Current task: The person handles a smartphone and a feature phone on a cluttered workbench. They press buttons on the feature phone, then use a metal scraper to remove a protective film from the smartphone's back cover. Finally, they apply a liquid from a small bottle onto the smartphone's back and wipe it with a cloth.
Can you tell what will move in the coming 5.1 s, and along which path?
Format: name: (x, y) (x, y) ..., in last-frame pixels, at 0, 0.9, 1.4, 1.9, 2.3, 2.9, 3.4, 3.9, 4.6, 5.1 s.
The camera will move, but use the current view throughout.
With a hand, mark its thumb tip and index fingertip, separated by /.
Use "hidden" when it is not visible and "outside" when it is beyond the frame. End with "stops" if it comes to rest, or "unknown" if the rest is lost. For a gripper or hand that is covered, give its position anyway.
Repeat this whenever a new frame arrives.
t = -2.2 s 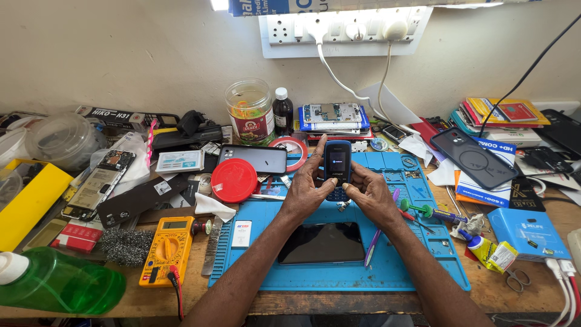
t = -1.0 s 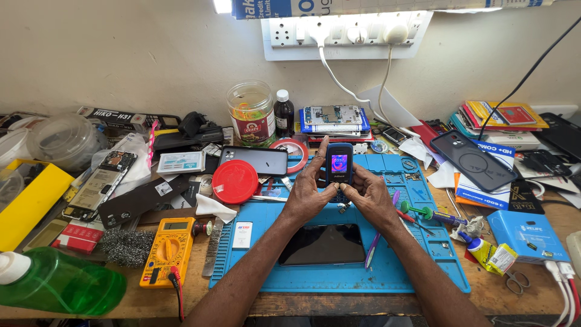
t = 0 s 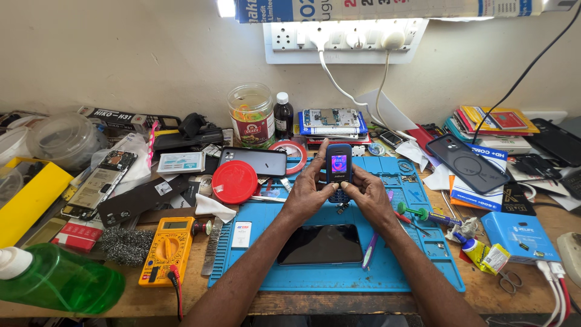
blue feature phone: (339, 173) (335, 169) (393, 164) (394, 171) (390, 160) (401, 169) stops
iridescent smartphone: (320, 244) (320, 244) (330, 246) (360, 165) (305, 171) (321, 203) (322, 208) (321, 207) (321, 207) (334, 205)
dark phone case stacked with blue-white boxes: (468, 165) (468, 165) (468, 165) (468, 165) (468, 165) (475, 165) (484, 163) (534, 128) (564, 163) (564, 163)
left hand: (337, 187)/(324, 140) (335, 181)/(323, 145) (317, 272)/(329, 221) (359, 163)/(357, 149) (312, 160)/(320, 161) (304, 175)/(341, 180) (306, 179)/(341, 185) (306, 179)/(341, 186) (303, 178)/(330, 175) (313, 176)/(342, 171)
right hand: (343, 185)/(344, 162) (343, 185)/(339, 172) (398, 169)/(400, 167) (416, 156)/(420, 146) (399, 156)/(403, 151) (476, 190)/(506, 160) (445, 189)/(497, 155) (522, 179)/(531, 129) (494, 212)/(509, 199) (530, 176)/(531, 177)

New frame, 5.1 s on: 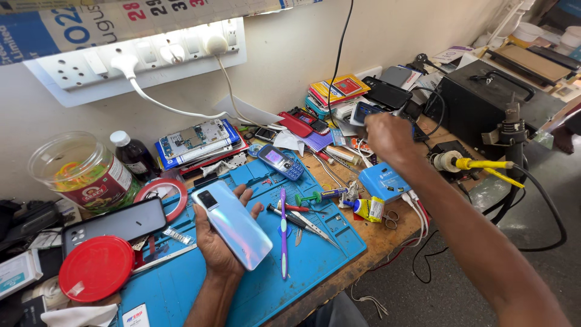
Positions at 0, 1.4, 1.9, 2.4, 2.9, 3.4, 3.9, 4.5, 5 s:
iridescent smartphone: (231, 224) (242, 226) (249, 228) (256, 229) stops
glossy black film sheet: hidden (370, 143) (395, 123) (321, 169) (308, 175) (302, 178) (302, 181) (303, 181) (295, 190)
left hand: (193, 209)/(225, 186) (198, 205)/(237, 186) (219, 204)/(243, 192) (237, 197)/(251, 192) (241, 198)/(255, 192) (241, 197)/(253, 193) (242, 197)/(252, 192) (242, 197)/(250, 194) (244, 198)/(251, 197)
right hand: (370, 128)/(371, 127) (375, 168)/(382, 172) (390, 153)/(404, 166) (301, 208)/(299, 201) (286, 212)/(286, 207) (283, 213)/(284, 210) stops

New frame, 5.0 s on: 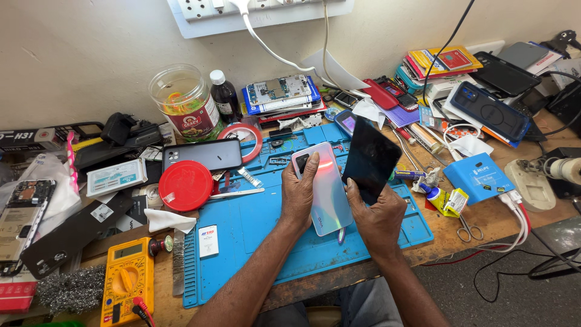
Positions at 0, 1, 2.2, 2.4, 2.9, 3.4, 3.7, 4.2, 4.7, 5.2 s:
iridescent smartphone: (323, 189) (325, 190) (328, 189) (329, 188) (326, 188) (327, 187) (328, 187) (313, 178) (314, 178) (256, 151)
glossy black film sheet: (371, 161) (365, 160) (362, 147) (383, 136) (396, 131) (389, 137) (393, 137) (422, 167) (408, 170) (349, 187)
left hand: (316, 158)/(321, 159) (323, 161)/(327, 161) (328, 161)/(330, 160) (328, 159)/(332, 157) (317, 153)/(330, 152) (318, 158)/(326, 157) (315, 154)/(327, 150) (289, 144)/(314, 141) (293, 146)/(308, 137) (228, 128)/(238, 121)
right hand: (348, 183)/(351, 178) (344, 181)/(353, 176) (343, 165)/(348, 159) (348, 157)/(352, 153) (346, 165)/(348, 167) (344, 164)/(348, 168) (347, 165)/(351, 166) (363, 203)/(368, 195) (359, 207)/(365, 205) (353, 212)/(364, 211)

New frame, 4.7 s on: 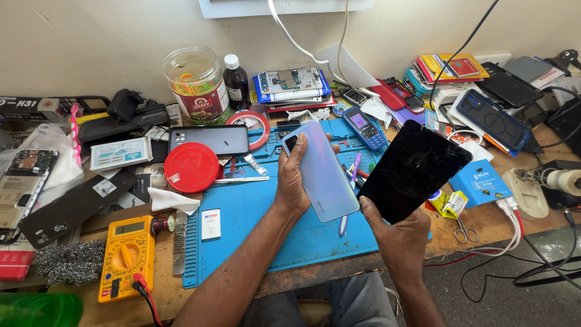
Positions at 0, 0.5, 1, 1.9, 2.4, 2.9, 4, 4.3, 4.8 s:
iridescent smartphone: (320, 171) (264, 141) (282, 177) (285, 190) stops
glossy black film sheet: (413, 171) (352, 183) (438, 194) (372, 184) (340, 182) (344, 174) (329, 180) (330, 178) (321, 178)
purple toothbrush: (351, 189) (352, 203) (353, 218) (338, 210) stops
left hand: (303, 138)/(317, 131) (240, 114)/(249, 108) (278, 143)/(266, 128) (273, 153)/(264, 151) (277, 155)/(268, 151) stops
right hand: (362, 202)/(367, 201) (355, 208)/(365, 208) (395, 222)/(396, 219) (331, 216)/(333, 213) (320, 210)/(324, 204) (321, 209)/(324, 208) (315, 208)/(322, 213) stops

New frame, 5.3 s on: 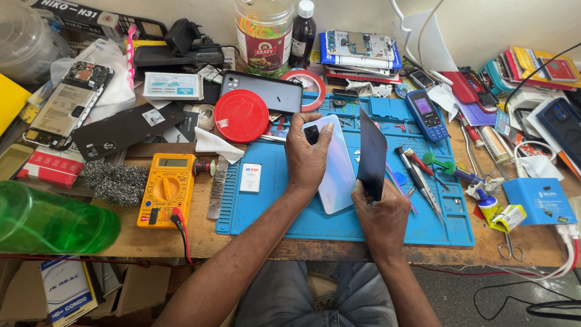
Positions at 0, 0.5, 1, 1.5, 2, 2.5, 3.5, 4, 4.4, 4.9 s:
iridescent smartphone: (332, 164) (334, 165) (332, 164) (334, 162) (335, 163) (343, 161) (338, 151) (333, 152) (335, 157) (346, 160)
glossy black film sheet: (371, 154) (373, 155) (381, 145) (377, 115) (371, 81) (376, 104) (387, 147) stops
black phone back panel with sticker: (128, 131) (128, 131) (128, 131) (128, 131) (128, 131) (128, 131) (98, 126) outside (86, 76) (124, 84)
left hand: (332, 125)/(321, 120) (333, 126)/(322, 122) (331, 125)/(318, 117) (333, 124)/(321, 119) (336, 122)/(323, 117) (335, 117)/(332, 116) (152, 115)/(151, 107) outside (163, 95)/(186, 60) (255, 137)/(263, 89)
right hand: (357, 182)/(364, 191) (357, 180)/(365, 193) (357, 177)/(372, 188) (350, 154)/(364, 172) (346, 124)/(364, 149) (377, 147)/(389, 158) (350, 177)/(353, 170) (346, 175)/(349, 165) (349, 181)/(351, 170) (360, 192)/(358, 180)

